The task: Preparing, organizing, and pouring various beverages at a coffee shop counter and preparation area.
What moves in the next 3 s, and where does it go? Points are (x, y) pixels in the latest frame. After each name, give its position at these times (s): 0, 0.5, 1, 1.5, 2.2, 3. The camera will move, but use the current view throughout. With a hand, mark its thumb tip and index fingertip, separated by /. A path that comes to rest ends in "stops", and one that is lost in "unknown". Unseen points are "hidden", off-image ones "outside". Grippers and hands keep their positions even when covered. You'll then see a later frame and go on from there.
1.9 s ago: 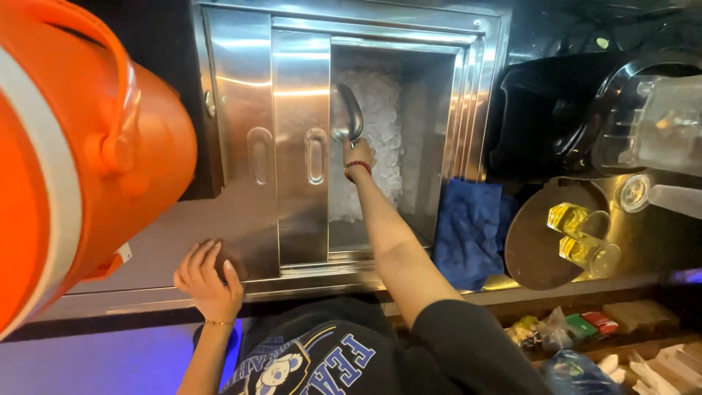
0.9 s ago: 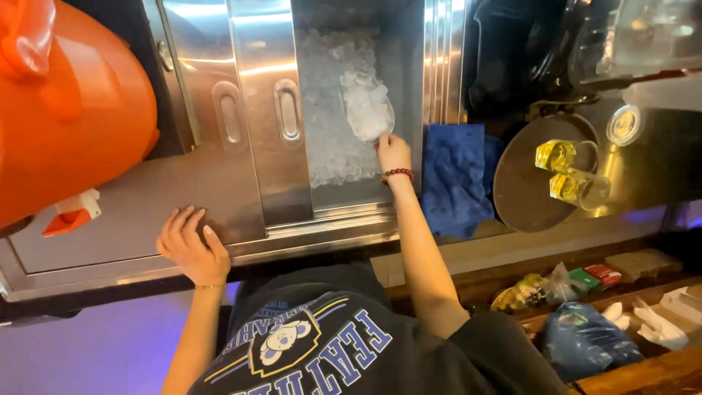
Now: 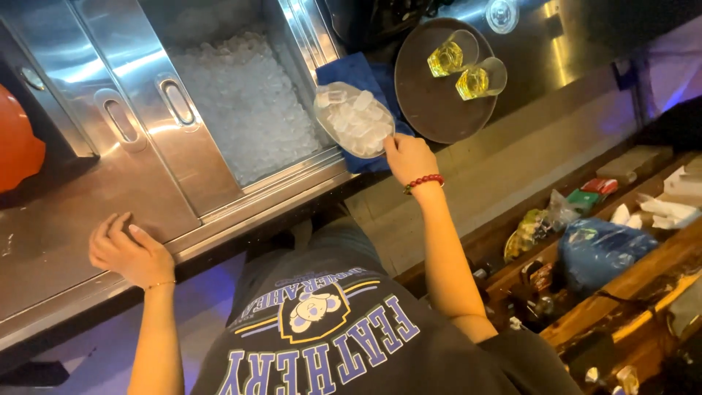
metal ice scoop: (355, 121) (326, 128) (480, 100) (490, 93) (498, 98) (547, 116)
right hand: (386, 137)/(390, 151) (360, 132)/(367, 145) (499, 124)/(493, 146) (510, 118)/(499, 137) (513, 121)/(501, 140) (567, 128)/(565, 153)

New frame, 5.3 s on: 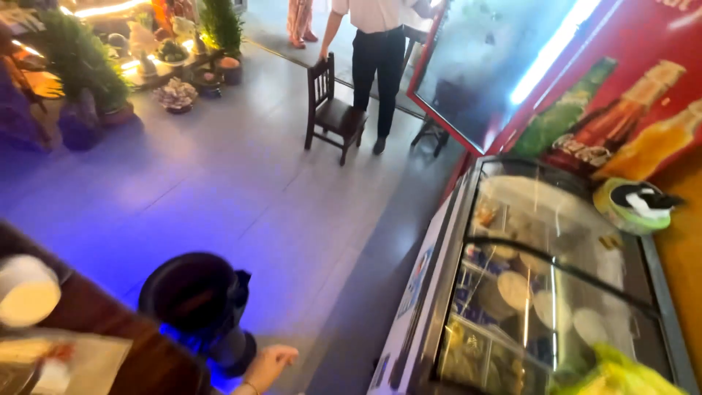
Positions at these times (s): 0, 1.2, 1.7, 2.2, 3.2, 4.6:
left hand: (290, 350)/(294, 352) (219, 101)/(222, 107) (240, 56)/(240, 60) (228, 28)/(230, 32) outside outside

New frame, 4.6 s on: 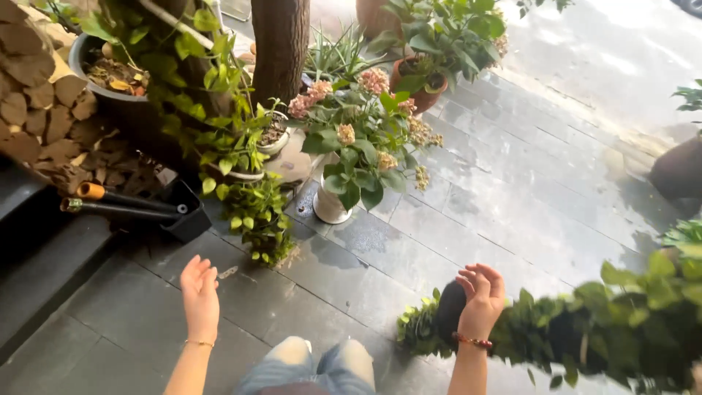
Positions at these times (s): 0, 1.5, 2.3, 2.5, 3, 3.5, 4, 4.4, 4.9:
right hand: (478, 276)/(476, 268) (481, 189)/(483, 187) unknown

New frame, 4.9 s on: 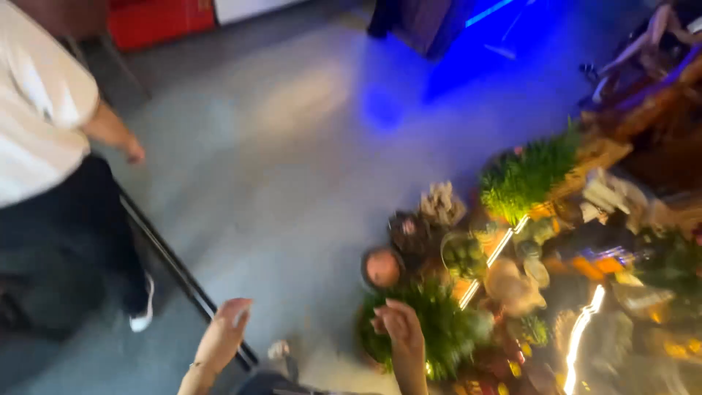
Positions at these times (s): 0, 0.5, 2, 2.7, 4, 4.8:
left hand: (247, 312)/(249, 302) (293, 129)/(289, 128) unknown
right hand: (391, 317)/(390, 301) (396, 114)/(390, 117) outside outside outside outside

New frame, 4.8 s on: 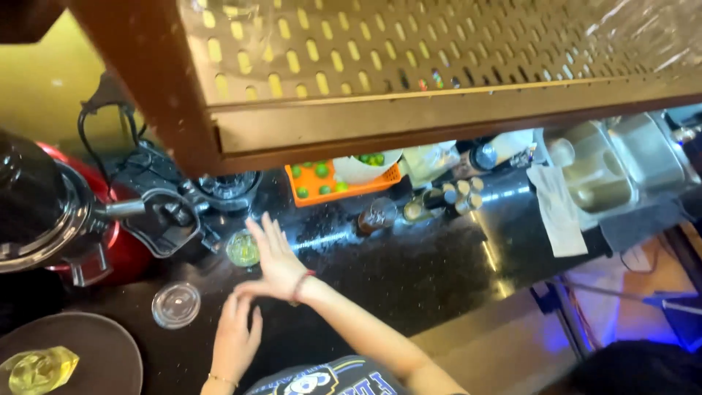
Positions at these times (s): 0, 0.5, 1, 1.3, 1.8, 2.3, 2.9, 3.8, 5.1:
metal ice scoop: hidden hidden hidden hidden (140, 121) (140, 121) (273, 79) (274, 132) (247, 103)
clear drinking glass: hidden hidden hidden (579, 121) (337, 190) (289, 45) (230, 0) (173, 109) (172, 106)
left hand: (256, 312)/(253, 293) (305, 294)/(314, 281) (322, 308)/(329, 289) (335, 316)/(329, 283) (355, 202)/(321, 172) (297, 43)/(276, 39) (246, 8)/outside (191, 109)/(164, 96) (192, 105)/(166, 97)
right hand: (240, 292)/(251, 228) outside unknown

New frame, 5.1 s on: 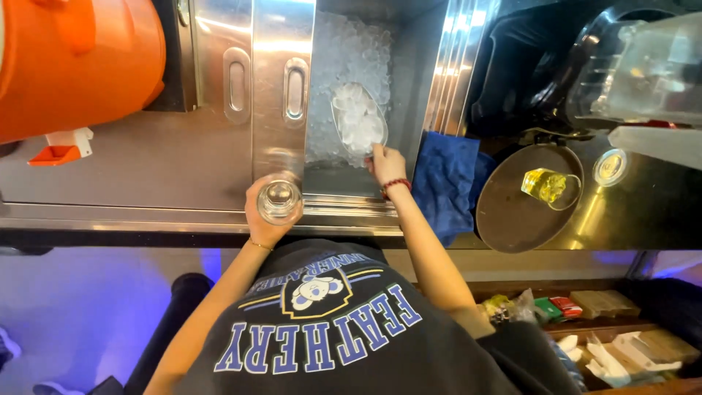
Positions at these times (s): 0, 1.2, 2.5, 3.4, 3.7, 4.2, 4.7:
metal ice scoop: (359, 121) (416, 187) (423, 191) (411, 191) (411, 192) (407, 202) (417, 175)
clear drinking glass: (279, 201) (361, 162) (347, 165) (346, 160) (350, 165) (351, 170) (331, 184)
left hand: (302, 202)/(273, 179) (350, 170)/(356, 140) (349, 178)/(343, 143) (358, 179)/(347, 139) (356, 179)/(347, 142) (359, 189)/(349, 148) (340, 189)/(331, 161)
right hand: (377, 142)/(370, 163) (458, 195)/(455, 212) (466, 202)/(466, 222) (450, 196)/(457, 218) (451, 197)/(458, 216) (446, 212)/(451, 236) (434, 205)/(422, 225)

